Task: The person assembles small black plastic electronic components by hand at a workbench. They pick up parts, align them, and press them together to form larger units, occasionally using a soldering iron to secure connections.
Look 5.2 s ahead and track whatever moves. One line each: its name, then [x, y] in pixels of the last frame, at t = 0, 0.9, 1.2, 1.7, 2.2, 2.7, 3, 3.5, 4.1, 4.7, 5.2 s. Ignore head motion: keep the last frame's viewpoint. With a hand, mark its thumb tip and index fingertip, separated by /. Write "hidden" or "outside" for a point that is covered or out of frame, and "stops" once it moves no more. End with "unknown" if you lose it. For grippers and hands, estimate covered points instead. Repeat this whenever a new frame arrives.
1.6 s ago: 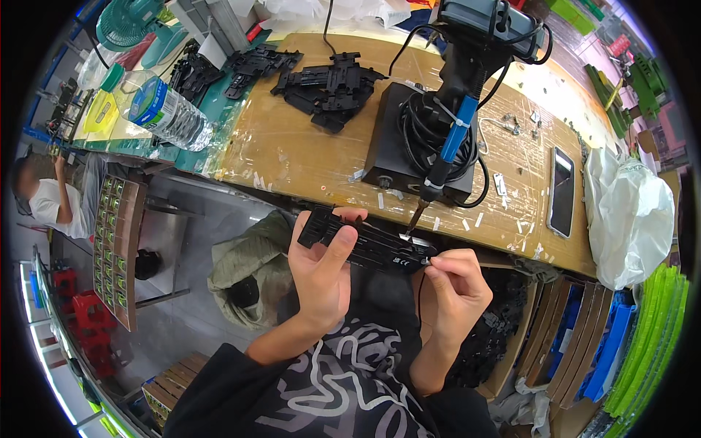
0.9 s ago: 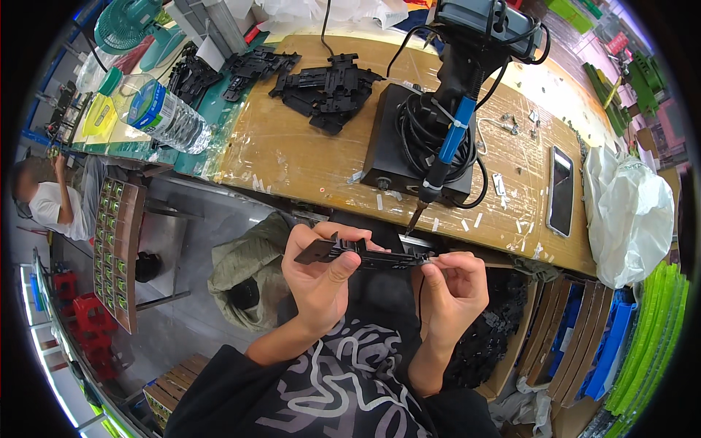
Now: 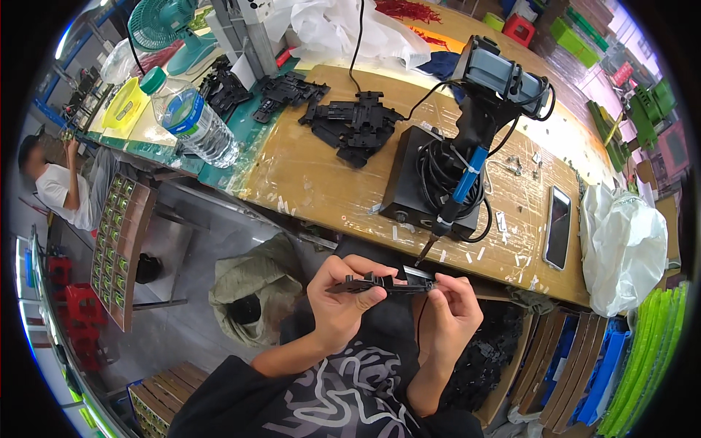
black plastic toy car chassis: [381, 286] [390, 293] [394, 289] [388, 281] [388, 278] [384, 283] [385, 285] [385, 296] [377, 328] [391, 304] [393, 305]
small silver metal clip: [430, 285] [438, 290] [441, 290] [437, 288] [434, 292] [438, 294] [437, 298] [437, 304] hidden hidden hidden
left hand: [382, 292]/[357, 286] [391, 301]/[367, 294] [397, 304]/[387, 278] [411, 302]/[400, 269] [409, 303]/[399, 272] [412, 302]/[409, 278] [413, 304]/[411, 282] [406, 318]/[402, 280] [402, 304]/[410, 302] [400, 275]/[402, 270] [403, 276]/[405, 272]
right hand: [428, 290]/[440, 275] [435, 293]/[444, 280] [438, 294]/[446, 280] [435, 294]/[449, 275] [436, 301]/[452, 296] [440, 301]/[457, 301] [439, 303]/[455, 301] [435, 309]/[438, 300] [419, 301]/[418, 293] [407, 307]/[407, 295] [411, 308]/[412, 297]

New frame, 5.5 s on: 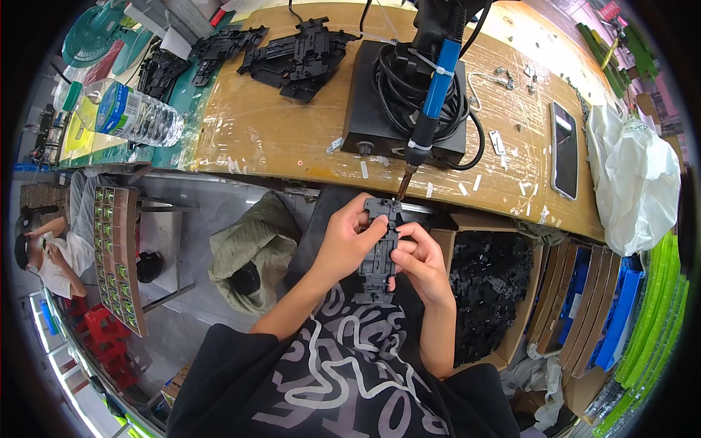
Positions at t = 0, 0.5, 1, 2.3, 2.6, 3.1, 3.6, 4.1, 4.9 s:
black plastic toy car chassis: [379, 252] [382, 251] [383, 251] [403, 248] hidden hidden hidden hidden hidden
black plastic toy car chassis: hidden hidden hidden hidden hidden [316, 55] [311, 57] [280, 56] [253, 116]
left hand: [384, 219]/[384, 214] [387, 216]/[388, 210] [386, 216]/[390, 211] [388, 230]/[376, 215] [350, 231]/[357, 223] [314, 93]/[309, 54] [306, 89]/[302, 69] [246, 75]/[250, 67] [215, 133]/[210, 115]
right hand: [395, 252]/[396, 239] [399, 252]/[400, 238] [401, 252]/[399, 238] [418, 244]/[419, 234] [483, 277]/[477, 275] [545, 276]/[546, 272] [571, 90]/[574, 84] [561, 80]/[561, 79] [562, 84]/[562, 80]

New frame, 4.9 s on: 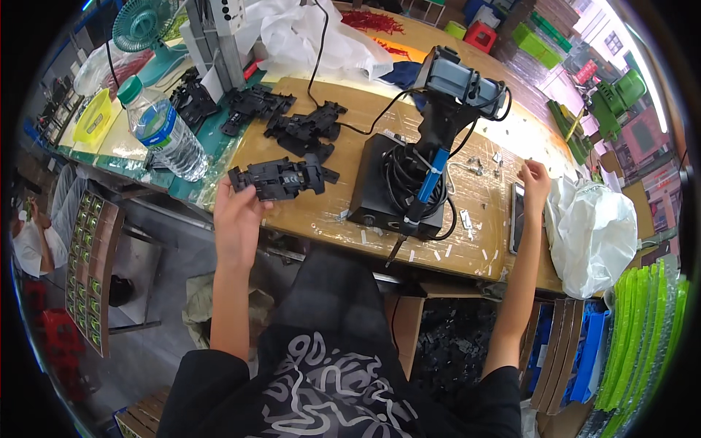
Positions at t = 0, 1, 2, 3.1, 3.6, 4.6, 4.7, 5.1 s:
black plastic toy car chassis: [283, 177] [377, 280] [367, 348] [369, 308] stops
left hand: [249, 183]/[244, 166] [350, 281]/[319, 258] [391, 319]/[403, 323] [373, 283]/[373, 276] [376, 284]/[378, 276] [375, 280]/[378, 274] stops
right hand: [525, 164]/[526, 160] [430, 292]/[447, 283] [419, 323]/[427, 317] [387, 305]/[387, 302] stops

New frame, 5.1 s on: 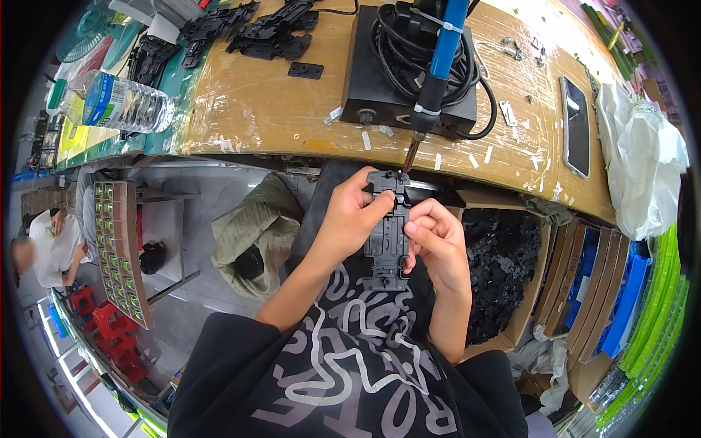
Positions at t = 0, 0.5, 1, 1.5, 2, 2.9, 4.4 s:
black plastic toy car chassis: [276, 21] [276, 21] [276, 21] [276, 21] [276, 21] [276, 21] [345, 259]
left hand: [390, 193]/[394, 184] [393, 193]/[397, 183] [391, 191]/[393, 184] [391, 191]/[392, 179] [388, 201]/[388, 191] [260, 67]/[253, 60] [347, 257]/[353, 233]
right hand: [410, 225]/[412, 222] [413, 227]/[414, 223] [411, 225]/[413, 221] [410, 221]/[412, 217] [407, 230]/[410, 224] [496, 257]/[497, 260] [578, 65]/[576, 63]

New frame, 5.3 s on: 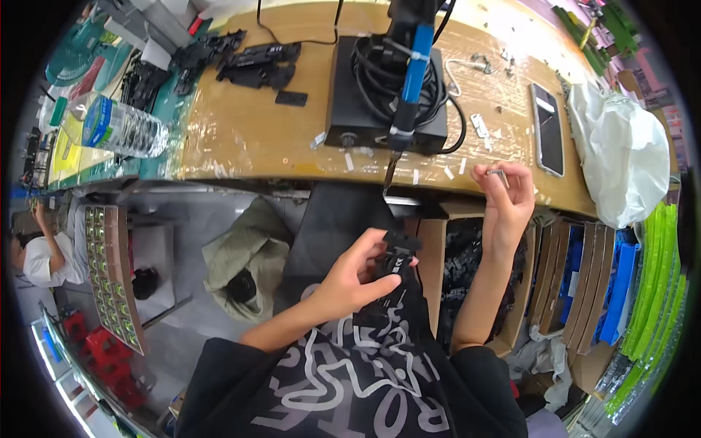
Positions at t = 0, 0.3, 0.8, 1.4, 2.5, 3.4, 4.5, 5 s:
black plastic toy car chassis: [389, 276] [396, 272] [400, 261] [391, 263] [387, 258] [386, 268] [370, 255] [374, 246]
small silver metal clip: [494, 172] [446, 233] [418, 243] [415, 244] [405, 239] [406, 250] hidden hidden
left hand: [396, 280]/[400, 243] [405, 273]/[412, 245] [397, 279]/[404, 254] [395, 277]/[399, 247] [391, 271]/[394, 240] [387, 278]/[399, 251] [367, 216]/[368, 213] [370, 204]/[370, 202]
right hand: [494, 172]/[505, 166] [448, 240]/[454, 236] [426, 251]/[430, 243] [419, 249]/[423, 237] [411, 242]/[415, 237] [412, 250]/[415, 244] [390, 251]/[386, 236] [389, 257]/[386, 245]

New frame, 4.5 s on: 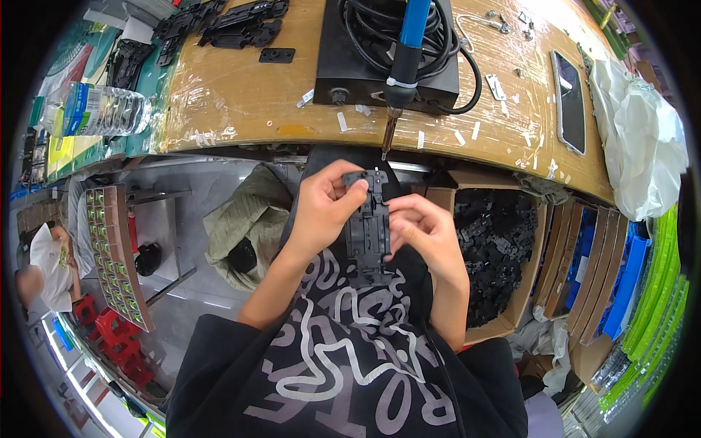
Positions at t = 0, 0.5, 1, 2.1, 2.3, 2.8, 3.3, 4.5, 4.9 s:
black plastic toy car chassis: [369, 228] [373, 219] [375, 222] [375, 216] [375, 215] [377, 213] [378, 212] hidden hidden
right hand: [392, 224]/[388, 206] [390, 231]/[387, 217] [393, 231]/[390, 219] [394, 221]/[387, 210] [394, 219]/[387, 208] [396, 217]/[386, 207] [397, 216]/[388, 205] [561, 214]/[565, 210] [614, 200]/[618, 193]

